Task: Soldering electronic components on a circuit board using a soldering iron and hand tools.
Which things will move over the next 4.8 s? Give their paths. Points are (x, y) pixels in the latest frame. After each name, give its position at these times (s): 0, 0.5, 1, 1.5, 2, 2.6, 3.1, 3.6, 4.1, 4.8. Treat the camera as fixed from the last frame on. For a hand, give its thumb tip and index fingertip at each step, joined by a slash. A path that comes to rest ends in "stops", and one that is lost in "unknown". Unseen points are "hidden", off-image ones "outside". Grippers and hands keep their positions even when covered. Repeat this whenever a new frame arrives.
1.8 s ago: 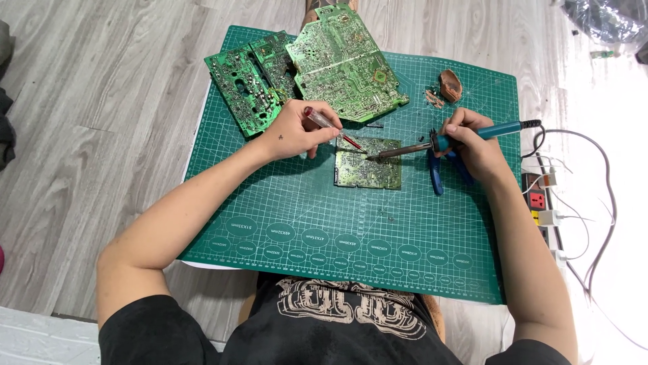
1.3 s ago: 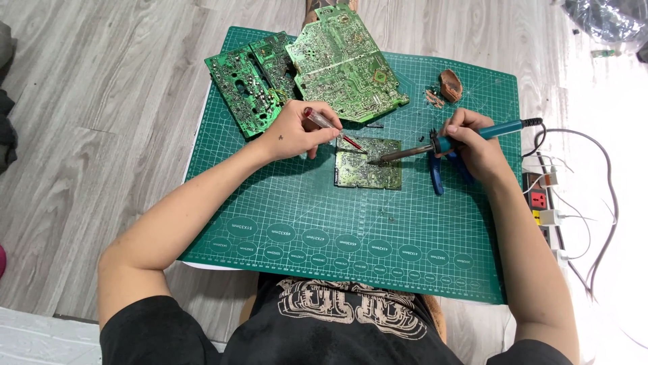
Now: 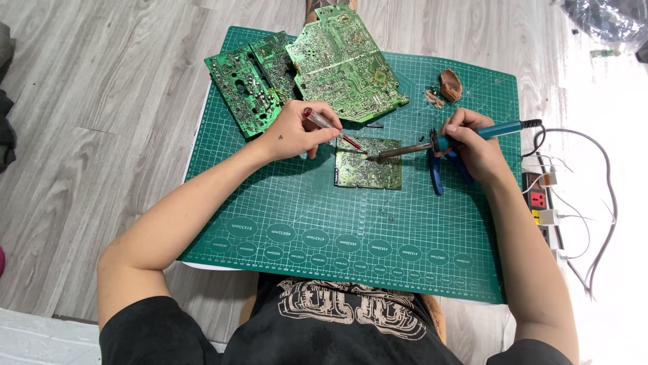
red and clear screwdriver: (334, 129) (334, 130) (333, 130) (332, 129) (331, 128) (327, 129) (323, 122) (321, 120) (329, 125) (334, 127)
left hand: (331, 134)/(340, 129) (331, 135)/(339, 130) (331, 135)/(338, 131) (329, 134)/(337, 130) (329, 133)/(337, 128) (331, 131)/(336, 129) (326, 112)/(334, 120) (318, 108)/(330, 119) (327, 118)/(337, 124) (329, 118)/(338, 127)
right hand: (447, 127)/(451, 136) (445, 129)/(449, 136) (446, 129)/(449, 136) (447, 128)/(448, 136) (446, 127)/(448, 135) (459, 115)/(459, 128) (446, 121)/(452, 136) (448, 115)/(452, 133) stops

